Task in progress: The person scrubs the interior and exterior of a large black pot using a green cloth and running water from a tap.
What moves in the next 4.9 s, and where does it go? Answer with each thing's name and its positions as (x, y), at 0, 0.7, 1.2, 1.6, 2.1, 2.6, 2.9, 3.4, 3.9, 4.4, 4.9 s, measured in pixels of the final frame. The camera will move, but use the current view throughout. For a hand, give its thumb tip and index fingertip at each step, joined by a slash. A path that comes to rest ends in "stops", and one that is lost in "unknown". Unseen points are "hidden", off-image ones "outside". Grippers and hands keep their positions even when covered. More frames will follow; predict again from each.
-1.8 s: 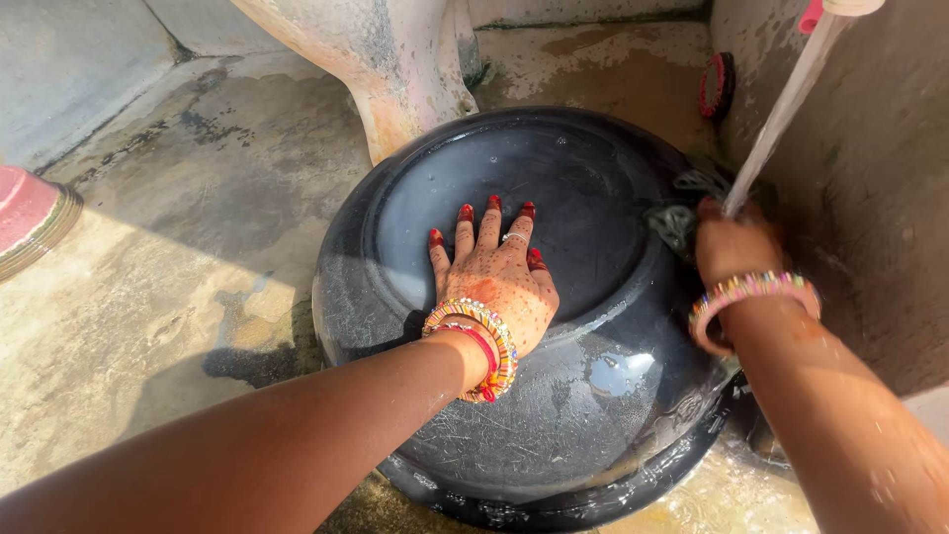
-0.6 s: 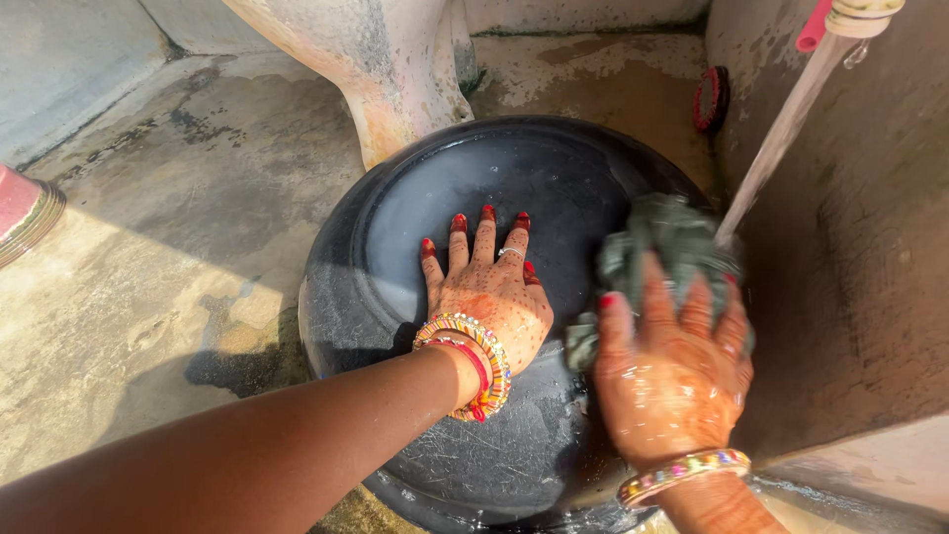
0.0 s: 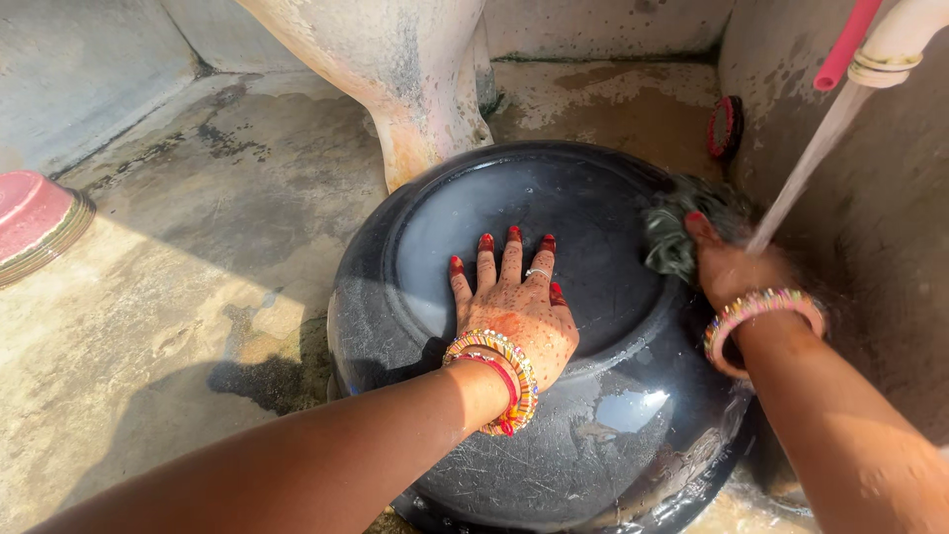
large black pot: (541, 326) (549, 315) (546, 326) (565, 322) (539, 336) (547, 326) (533, 326) (545, 322) (540, 323) (542, 311) (533, 320)
green cloth: (690, 230) (637, 204) (649, 223) (680, 227) (690, 313) (620, 232) (743, 294) (642, 226) (721, 306) (665, 201) (688, 270)
left hand: (552, 303)/(543, 236) (555, 303)/(546, 233) (473, 306)/(362, 260) (448, 335)/(331, 353) (414, 324)/(320, 293) (444, 265)/(431, 218) (616, 307)/(582, 244) (611, 309)/(584, 243) (609, 305)/(570, 239) (607, 306)/(572, 240) (604, 314)/(573, 245)
right hand: (693, 219)/(739, 240) (642, 215)/(653, 182) (682, 246)/(721, 243) (655, 246)/(711, 248) (661, 313)/(760, 302) (617, 239)/(630, 196) (754, 278)/(763, 279) (642, 237)/(638, 204) (720, 323)/(742, 287) (676, 200)/(682, 182) (644, 317)/(658, 273)

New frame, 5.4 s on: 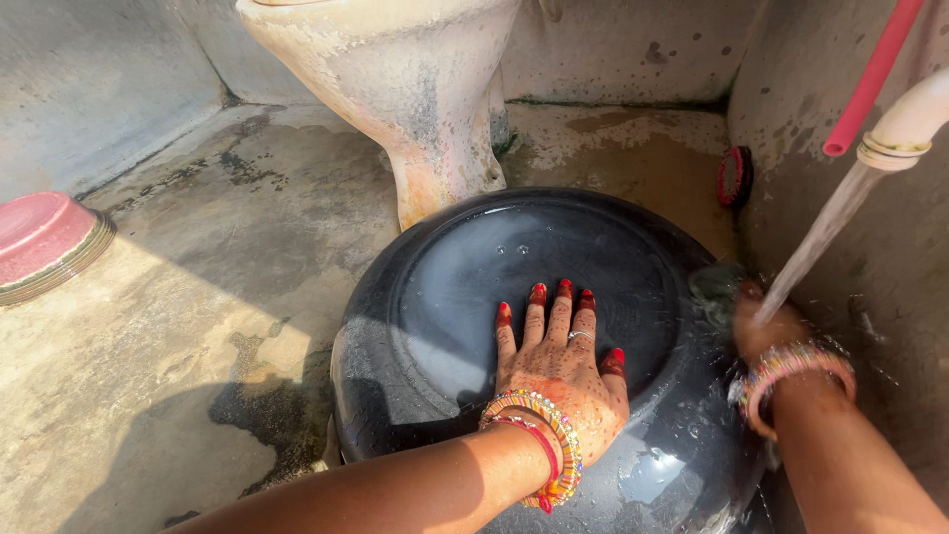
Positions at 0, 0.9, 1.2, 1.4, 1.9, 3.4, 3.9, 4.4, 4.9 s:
large black pot: (546, 359) (544, 363) (542, 385) (534, 377) (532, 371) (503, 359) (533, 373) (539, 366) (560, 381)
green cloth: (721, 294) (669, 249) (706, 303) (667, 319) (731, 301) (587, 231) (685, 289) (607, 239) (666, 262)
left hand: (612, 358)/(577, 290) (607, 354)/(578, 282) (604, 421)/(584, 333) (587, 409)/(554, 320) (597, 375)/(532, 296) (514, 309)/(463, 264) (573, 358)/(515, 289) (600, 379)/(549, 301) (423, 345)/(318, 322)
right hand: (707, 254)/(725, 238) (650, 237)/(685, 208) (678, 323)/(728, 282) (614, 378)/(618, 301) (719, 282)/(746, 257) (560, 251)/(590, 200) (654, 298)/(699, 249) (593, 264)/(627, 217) (630, 267)/(678, 239)

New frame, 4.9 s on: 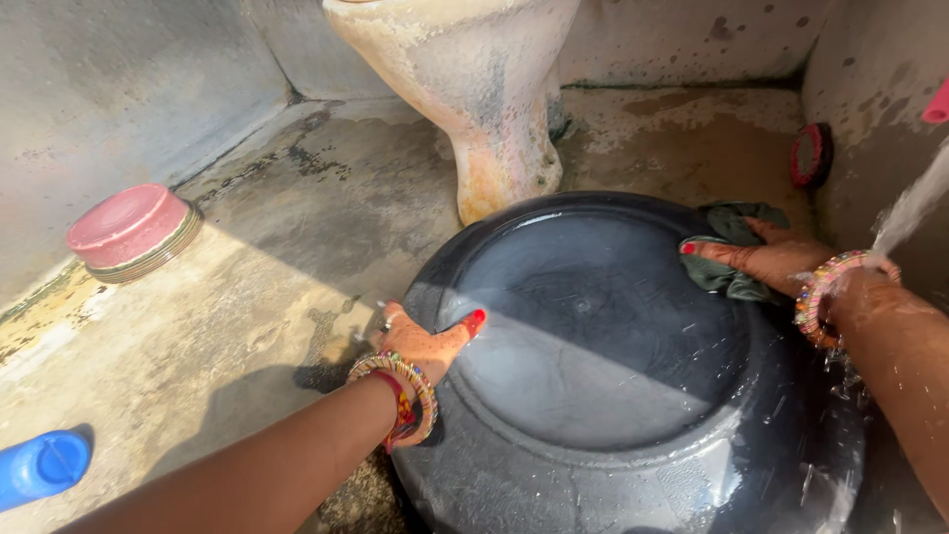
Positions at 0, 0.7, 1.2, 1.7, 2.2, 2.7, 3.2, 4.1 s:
large black pot: (620, 363) (605, 362) (625, 348) (563, 351) (573, 348) (581, 359) (599, 364) (613, 348)
green cloth: (734, 249) (799, 315) (777, 238) (790, 341) (754, 272) (723, 246) (677, 204) (764, 245)
left hand: (487, 320)/(388, 295) (484, 259)/(425, 239) (506, 232)/(454, 206) (693, 322)/(673, 262) (690, 320)/(679, 261) (708, 352)/(668, 260) (662, 368)/(627, 310) (499, 284)/(438, 239)
right hand: (697, 252)/(748, 227) (748, 304)/(840, 307) (751, 246)/(784, 194) (749, 334)/(824, 323) (762, 237)/(779, 228) (668, 276)/(669, 249) (673, 224)/(672, 188) (730, 285)/(750, 221)

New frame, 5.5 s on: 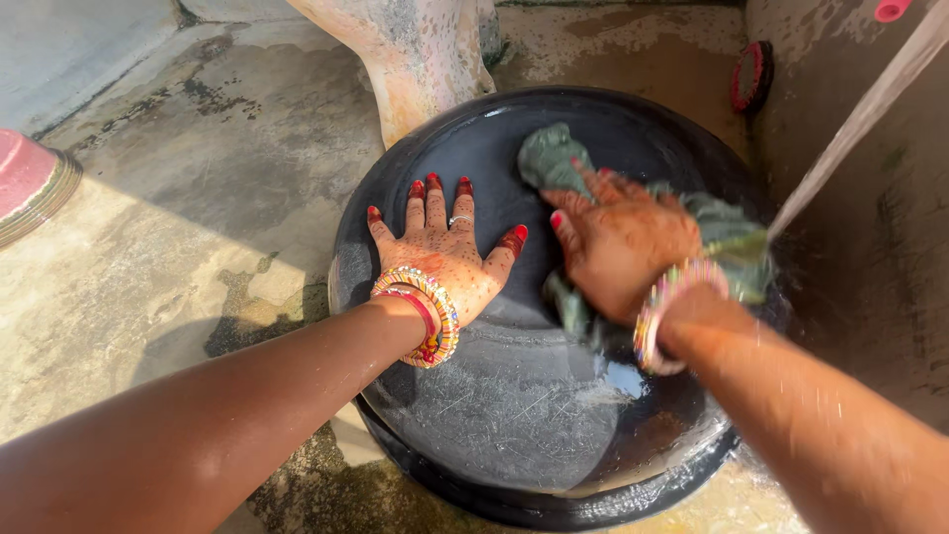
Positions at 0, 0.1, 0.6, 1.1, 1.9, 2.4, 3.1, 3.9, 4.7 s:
large black pot: (549, 289) (554, 290) (563, 292) (576, 286) (549, 302) (556, 297) (553, 293) (561, 299) (561, 295)
green cloth: (645, 230) (638, 183) (666, 144) (691, 169) (687, 271) (733, 215) (602, 180) (760, 277) (736, 309)
left hand: (520, 235)/(459, 179) (520, 235)/(460, 181) (480, 239)/(402, 180) (457, 250)/(335, 251) (426, 222)/(375, 170) (449, 206)/(395, 156) (457, 212)/(444, 170) (630, 276)/(627, 211) (639, 276)/(634, 207)
right hand: (560, 224)/(556, 189) (582, 182)/(573, 139) (656, 152)/(688, 106) (645, 140)/(732, 127) (619, 291)/(638, 238) (738, 199)/(737, 181) (546, 189)/(536, 148) (674, 289)/(706, 230) (787, 264)/(825, 244)

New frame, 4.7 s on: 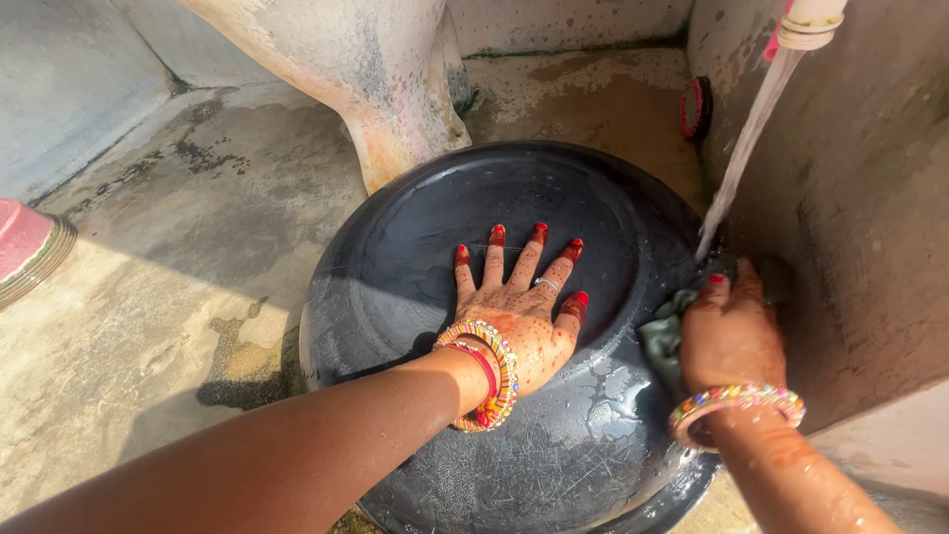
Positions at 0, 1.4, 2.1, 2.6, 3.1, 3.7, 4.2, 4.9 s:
large black pot: (512, 326) (539, 322) (523, 327) (511, 324) (515, 329) (512, 327) (508, 332) (511, 323)
green cloth: (682, 326) (658, 204) (659, 253) (711, 280) (664, 278) (714, 293) (711, 296) (684, 254)
left hand: (577, 303)/(571, 241) (388, 261)/(326, 258) (400, 228)/(368, 199) (585, 317)/(562, 250) (585, 319)/(567, 244) (592, 311)/(564, 243) stops
right hand: (718, 282)/(752, 261) (609, 202)/(691, 173) (628, 262)/(680, 215) (719, 222)/(737, 216) (577, 287)/(583, 240) (711, 212)/(740, 202) (661, 297)/(709, 265) (702, 228)/(710, 238)

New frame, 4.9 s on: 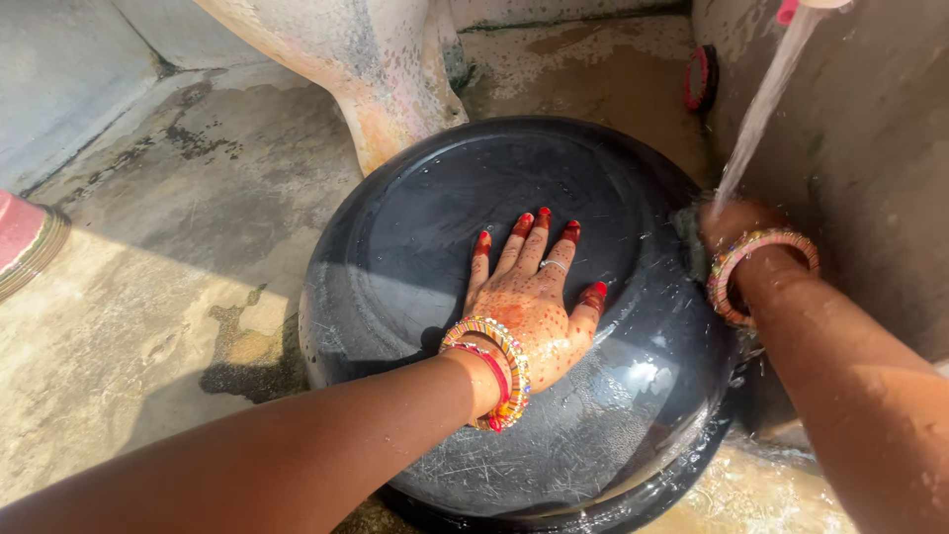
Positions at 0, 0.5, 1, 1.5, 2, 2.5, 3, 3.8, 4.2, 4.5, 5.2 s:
large black pot: (519, 309) (527, 318) (536, 309) (512, 305) (534, 323) (529, 319) (528, 318) (521, 314) (511, 323) (515, 321) (546, 316)
green cloth: (697, 234) (773, 351) (656, 212) (633, 153) (653, 182) (678, 208) (689, 191) (636, 154) (736, 266) (673, 206) (641, 154)
left hand: (599, 289)/(567, 223) (605, 290)/(581, 218) (510, 302)/(482, 237) (486, 289)/(462, 241) (394, 295)/(284, 340) (372, 278)/(296, 288) (431, 253)/(393, 213) (490, 252)/(452, 212) (498, 250)/(455, 207) (499, 251)/(458, 208) (414, 297)/(304, 332)
right hand: (716, 207)/(724, 217) (708, 245)/(759, 272) (515, 257)/(540, 202) (595, 169)/(660, 141) (596, 190)/(689, 153) (627, 210)/(724, 184) (634, 233)/(643, 163) (631, 158)/(662, 138) (692, 272)/(751, 248) (569, 233)/(566, 193) (582, 165)/(653, 128)

